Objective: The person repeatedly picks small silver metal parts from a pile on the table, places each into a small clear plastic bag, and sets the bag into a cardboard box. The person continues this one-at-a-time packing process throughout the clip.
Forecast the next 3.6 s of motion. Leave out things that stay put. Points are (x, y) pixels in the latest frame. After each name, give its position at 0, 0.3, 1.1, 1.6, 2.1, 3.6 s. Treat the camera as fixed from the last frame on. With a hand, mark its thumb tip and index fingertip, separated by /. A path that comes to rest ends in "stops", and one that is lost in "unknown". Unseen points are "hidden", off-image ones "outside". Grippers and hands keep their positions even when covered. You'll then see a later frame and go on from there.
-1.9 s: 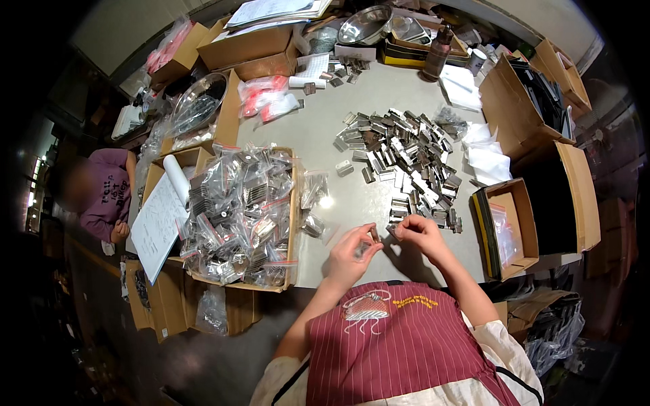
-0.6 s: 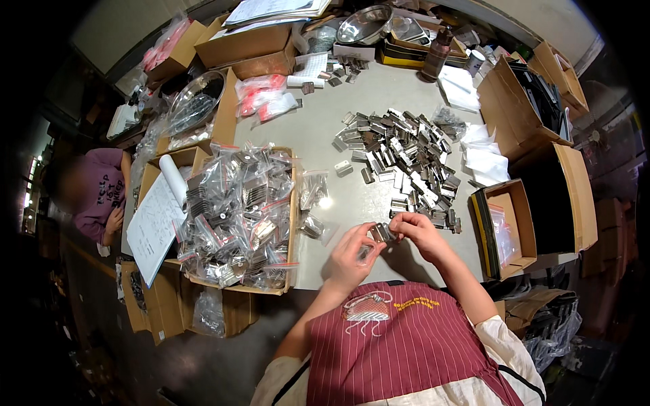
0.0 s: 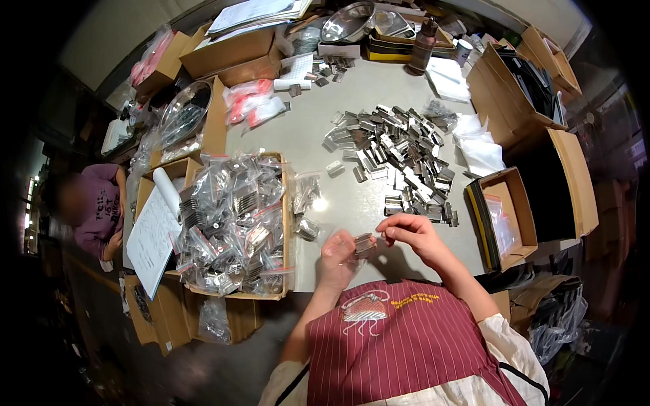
small clear zip bag: (350, 257) (349, 256) (363, 256) (364, 261) (364, 257) (362, 255)
stack of silver metal clips: (365, 244) (363, 241) (379, 241) stops
left hand: (351, 244)/(350, 246) (349, 239)/(351, 241) (382, 252)/(376, 230) (383, 255)/(377, 252) (370, 239)/(368, 243) (383, 251)/(376, 234)
right hand: (388, 232)/(381, 230) (393, 231)/(398, 220) (392, 237)/(386, 242) (389, 239)/(384, 243) (421, 233)/(419, 221) (387, 232)/(391, 238)

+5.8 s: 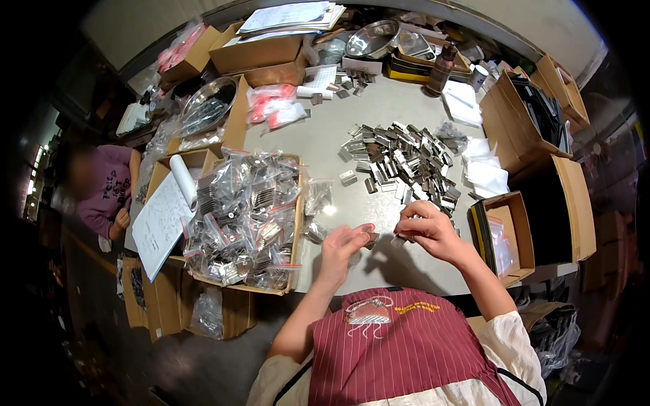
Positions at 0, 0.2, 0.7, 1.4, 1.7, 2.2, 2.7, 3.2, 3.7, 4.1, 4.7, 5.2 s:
small clear zip bag: (354, 254) (364, 257) (364, 256) (364, 242) (365, 240) (368, 249) (368, 251) (374, 251) (372, 255) (373, 256) (381, 256) (371, 255)
stack of silver metal clips: (371, 241) (384, 239) (387, 244) (392, 248) (392, 248) (394, 249) (393, 251) hidden hidden hidden (395, 248) (389, 252)
left hand: (364, 239)/(359, 243) (376, 238)/(368, 241) (382, 233)/(374, 238) (390, 236)/(381, 242) (390, 236)/(381, 242) (388, 240)/(388, 241) (387, 241)/(388, 242) (388, 250)/(386, 249) (375, 255)/(374, 247) (376, 253)/(373, 245) (385, 258)/(383, 257) (377, 256)/(372, 250)
right hand: (408, 232)/(404, 227) (406, 240)/(397, 232) (399, 239)/(390, 226) (403, 250)/(398, 242) (402, 249)/(397, 241) (402, 251)/(398, 243) (399, 254)/(397, 244) (393, 262)/(398, 249) (399, 266)/(386, 255) (397, 271)/(382, 256) (398, 263)/(397, 239) (397, 258)/(395, 244)

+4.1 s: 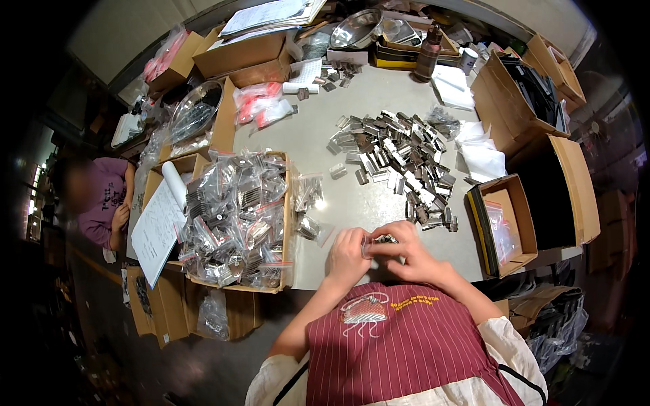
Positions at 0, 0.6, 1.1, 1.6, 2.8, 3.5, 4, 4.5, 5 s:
stack of silver metal clips: hidden (389, 239) (383, 243) (379, 254) hidden (372, 244) (365, 244) (375, 247) (369, 246)
left hand: (370, 246)/(366, 238) (381, 250)/(379, 249) (371, 249)/(366, 243) (385, 259)/(381, 251) (382, 246)/(382, 221) (366, 246)/(358, 247) (358, 247)/(352, 251) (361, 241)/(359, 239) (361, 242)/(361, 237)
right hand: (392, 263)/(375, 248) (394, 255)/(391, 230) (392, 249)/(389, 235) (392, 262)/(381, 250) (381, 239)/(377, 230) (379, 249)/(373, 238) (378, 249)/(380, 240) stops

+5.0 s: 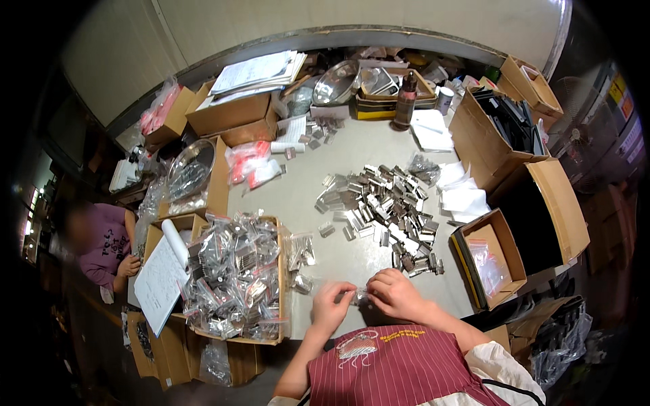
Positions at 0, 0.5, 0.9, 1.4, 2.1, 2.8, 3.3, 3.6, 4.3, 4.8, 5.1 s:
small clear zip bag: (360, 296) (354, 297) (357, 297) (339, 292) hidden hidden hidden hidden hidden hidden hidden
stack of silver metal clips: (361, 296) (356, 295) (351, 294) (345, 293) hidden hidden hidden hidden hidden hidden hidden
small clear zip bag: hidden hidden hidden hidden (475, 249) (406, 286) (381, 282) (378, 298) (371, 295) (371, 291) (383, 285)
left hand: (353, 294)/(352, 289) (358, 293)/(357, 290) (360, 295)/(358, 291) (328, 286)/(327, 283) (232, 250)/(227, 239) (401, 292)/(405, 280) (379, 283)/(373, 284) (384, 302)/(379, 294) (381, 303)/(375, 292) (386, 295)/(380, 288) (401, 287)/(397, 287)
right hand: (372, 298)/(373, 291) (366, 297)/(368, 290) (367, 299)/(368, 293) (384, 296)/(386, 292) (481, 247)/(490, 244) (420, 294)/(411, 290) (403, 296)/(398, 286) (404, 306)/(388, 296) (426, 266)/(424, 259) (432, 266)/(433, 262) (420, 281)/(419, 276)

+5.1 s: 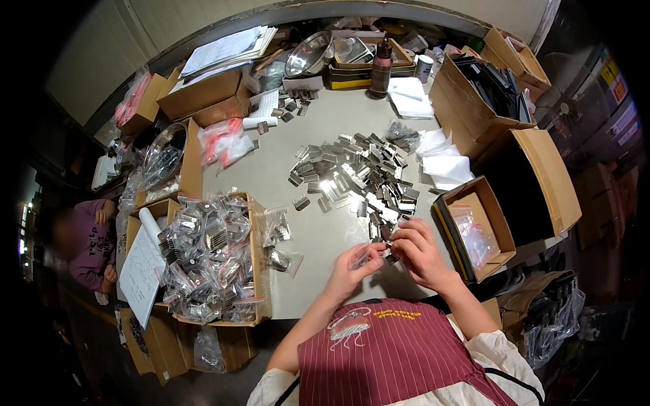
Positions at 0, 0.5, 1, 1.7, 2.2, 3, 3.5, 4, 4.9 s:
small clear zip bag: (360, 258) (354, 260) (363, 267) (357, 268) (365, 272) (343, 265) (340, 267) (355, 271) (338, 265)
stack of silver metal clips: (387, 253) (369, 253) (378, 253) (367, 255) (373, 259) (354, 251) (347, 252) (369, 256) (352, 252)
left hand: (379, 259)/(375, 259) (374, 263)/(364, 262) (379, 266)/(371, 255) (373, 264)/(363, 261) (375, 270)/(371, 258) (359, 260)/(349, 246) (355, 261)/(345, 247) (372, 267)/(363, 262) (356, 258)/(348, 246)
right hand: (400, 253)/(398, 247) (406, 249)/(407, 240) (388, 253)/(386, 254) (395, 249)/(398, 245) (381, 260)/(378, 261) (368, 249)/(375, 230) (383, 242)/(382, 238) (371, 247)/(370, 242) (388, 240)/(390, 227)

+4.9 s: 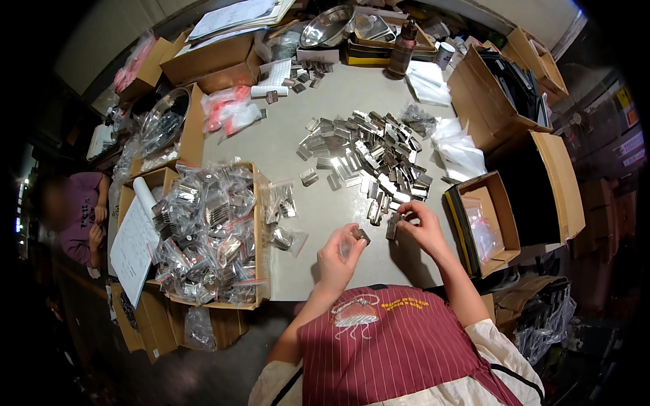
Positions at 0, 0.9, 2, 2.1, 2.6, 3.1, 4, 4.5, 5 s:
small clear zip bag: (345, 248) (350, 249) (332, 248) (334, 252) (355, 251) (355, 255) (359, 258) (359, 253) (358, 252)
stack of silver metal clips: (361, 234) (364, 238) (347, 233) (347, 235) (364, 237) (367, 243) (371, 244) (368, 241) (367, 240)
silver metal clip: hidden hidden hidden hidden hidden hidden (408, 240) (380, 245) (380, 244)
left hand: (364, 242)/(357, 228) (366, 245)/(359, 233) (349, 240)/(341, 233) (350, 243)/(340, 229) (368, 248)/(361, 229) (371, 252)/(365, 235) (376, 254)/(369, 239) (374, 249)/(364, 235) (373, 246)/(363, 234)
right hand: (396, 225)/(399, 211) (385, 236)/(390, 227) (362, 241)/(367, 232) (367, 236)/(370, 231) (373, 236)/(372, 239) (378, 243)/(375, 245) (414, 246)/(415, 243) (387, 249)/(386, 248) (385, 248)/(384, 247)

